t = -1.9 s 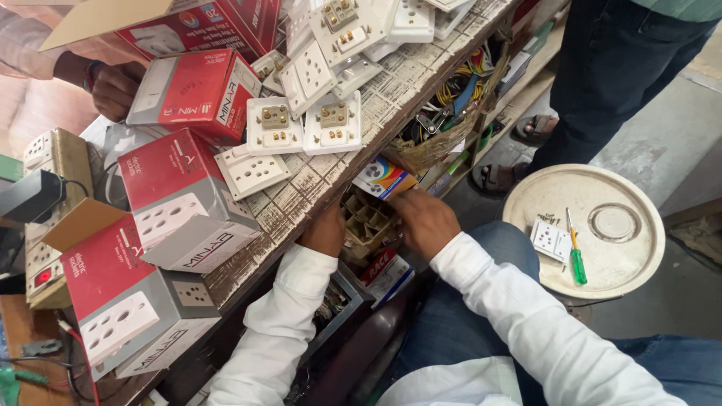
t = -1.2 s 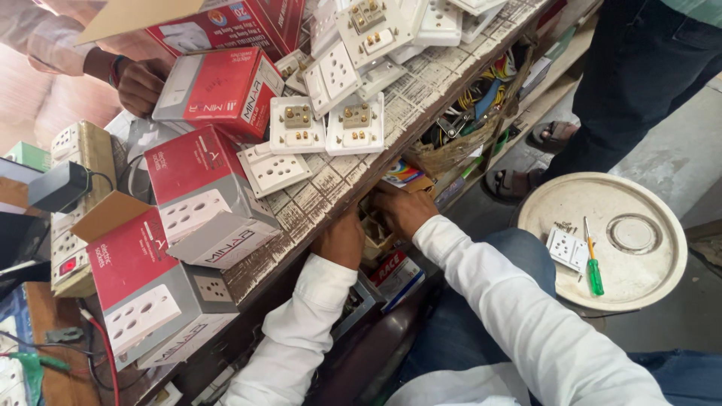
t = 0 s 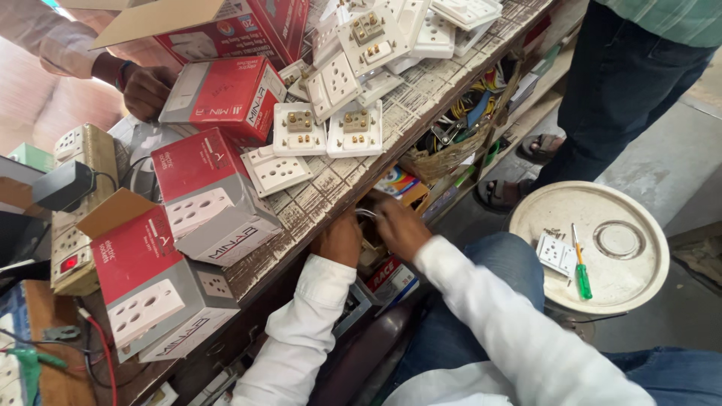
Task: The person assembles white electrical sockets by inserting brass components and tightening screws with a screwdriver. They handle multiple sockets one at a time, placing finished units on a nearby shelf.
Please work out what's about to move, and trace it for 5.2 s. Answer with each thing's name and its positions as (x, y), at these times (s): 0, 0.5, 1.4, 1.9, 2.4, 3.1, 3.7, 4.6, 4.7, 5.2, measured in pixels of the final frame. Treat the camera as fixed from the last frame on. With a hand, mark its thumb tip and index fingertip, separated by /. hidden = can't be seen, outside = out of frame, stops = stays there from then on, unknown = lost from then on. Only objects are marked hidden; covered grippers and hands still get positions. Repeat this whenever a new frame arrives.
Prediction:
small clear plastic packet: (364, 214) (378, 217) (162, 92) hidden hidden hidden hidden hidden hidden hidden
left hand: (352, 210)/(354, 195) (403, 217)/(419, 215) (152, 89)/(96, 71) (456, 366)/(462, 334) (548, 264)/(543, 242) (672, 317)/(681, 254) (707, 377)/outside (452, 113)/(441, 107) (454, 119)/(440, 119) (516, 157)/(498, 124)
right hand: (382, 217)/(382, 209) (506, 265)/(508, 239) (607, 248)/(600, 243) (708, 276)/(698, 268) (562, 298)/(570, 291) (567, 283)/(567, 284) (560, 288)/(565, 284) (555, 289)/(562, 286) (554, 289)/(562, 284) (559, 285)/(567, 281)

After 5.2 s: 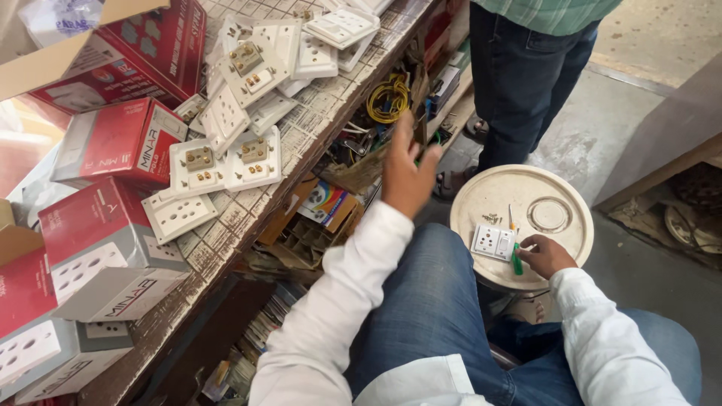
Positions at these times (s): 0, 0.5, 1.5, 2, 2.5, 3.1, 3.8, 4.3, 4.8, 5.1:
blue-handled pliers: hidden hidden (360, 221) (513, 275) (464, 272) (466, 273) (607, 248) (609, 245) (606, 242) (594, 245)
left hand: (424, 145)/(400, 117) (365, 151)/(362, 144) (381, 241)/(386, 235) (402, 220)/(392, 183) (356, 141)/(358, 116) (346, 121)/(345, 107) (373, 141)/(373, 132) (331, 130)/(326, 127) (328, 137)/(324, 133) (336, 159)/(335, 153)
right hand: (516, 252)/(525, 246) (512, 253)/(521, 247) (457, 269)/(460, 232) (502, 288)/(480, 273) (478, 297)/(455, 265) (481, 296)/(458, 268) (603, 259)/(600, 239) (603, 258)/(602, 239) (600, 261)/(596, 237) (591, 262)/(586, 237)

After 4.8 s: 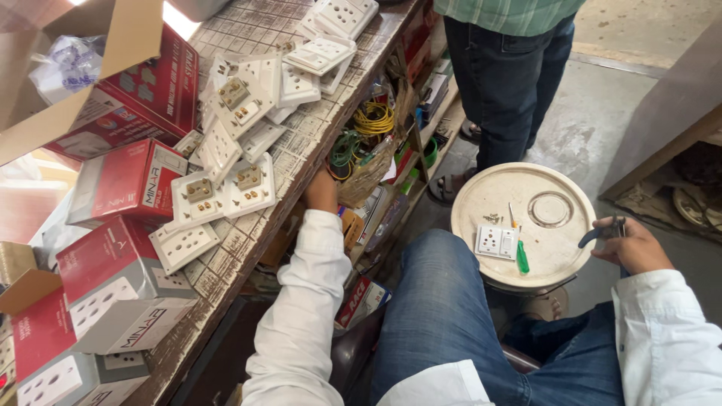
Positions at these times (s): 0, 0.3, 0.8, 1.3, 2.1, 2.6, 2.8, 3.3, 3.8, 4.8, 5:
blue-handled pliers: (609, 230) (597, 235) (597, 238) (585, 236) (576, 239) (574, 238) (574, 239) (572, 242) (566, 246) (557, 246) (557, 246)
yellow wire coil: (373, 117) (373, 117) (373, 117) (373, 117) (373, 117) (373, 117) (373, 117) (373, 117) (373, 117) (352, 150) (356, 157)
green wire bundle: (345, 151) (348, 158) (365, 178) (339, 157) (343, 163) (343, 163) (343, 163) (338, 165) (370, 177) (363, 189) (363, 189)
loose yellow and red wire: hidden hidden (345, 170) (345, 167) (345, 163) (321, 202) (338, 198) (353, 173) stops
left hand: (321, 156)/(318, 152) (330, 177)/(329, 171) (361, 210)/(362, 202) (326, 164)/(329, 162) (347, 171)/(327, 153) (308, 218)/(303, 210) (333, 219)/(329, 212) (340, 176)/(342, 198) (353, 199)/(354, 178) (356, 165)/(344, 160) (357, 180)/(353, 174)
right hand: (605, 250)/(599, 226) (597, 252)/(589, 227) (594, 253)/(586, 229) (586, 253)/(577, 230) (578, 258)/(568, 233) (578, 257)/(568, 232) (578, 258)/(566, 232) (579, 261)/(564, 235) (575, 265)/(560, 238) (567, 266)/(552, 238) (567, 265)/(550, 238)

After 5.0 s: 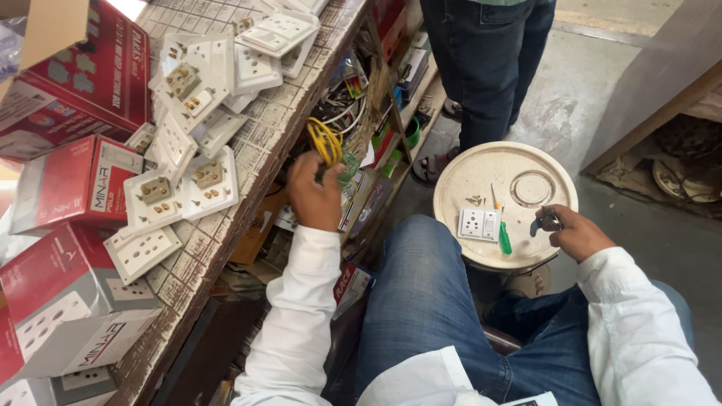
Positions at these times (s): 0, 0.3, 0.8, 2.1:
blue-handled pliers: (546, 221) (547, 209) (534, 209) (516, 215)
yellow wire coil: (325, 143) (370, 178) (285, 215) (375, 254)
left hand: (335, 167)/(330, 160) (359, 200)/(364, 193) (308, 219)/(298, 212) (394, 273)/(388, 261)
right hand: (556, 240)/(539, 213) (554, 231)/(543, 206) (515, 235)/(518, 215) (418, 242)/(412, 245)

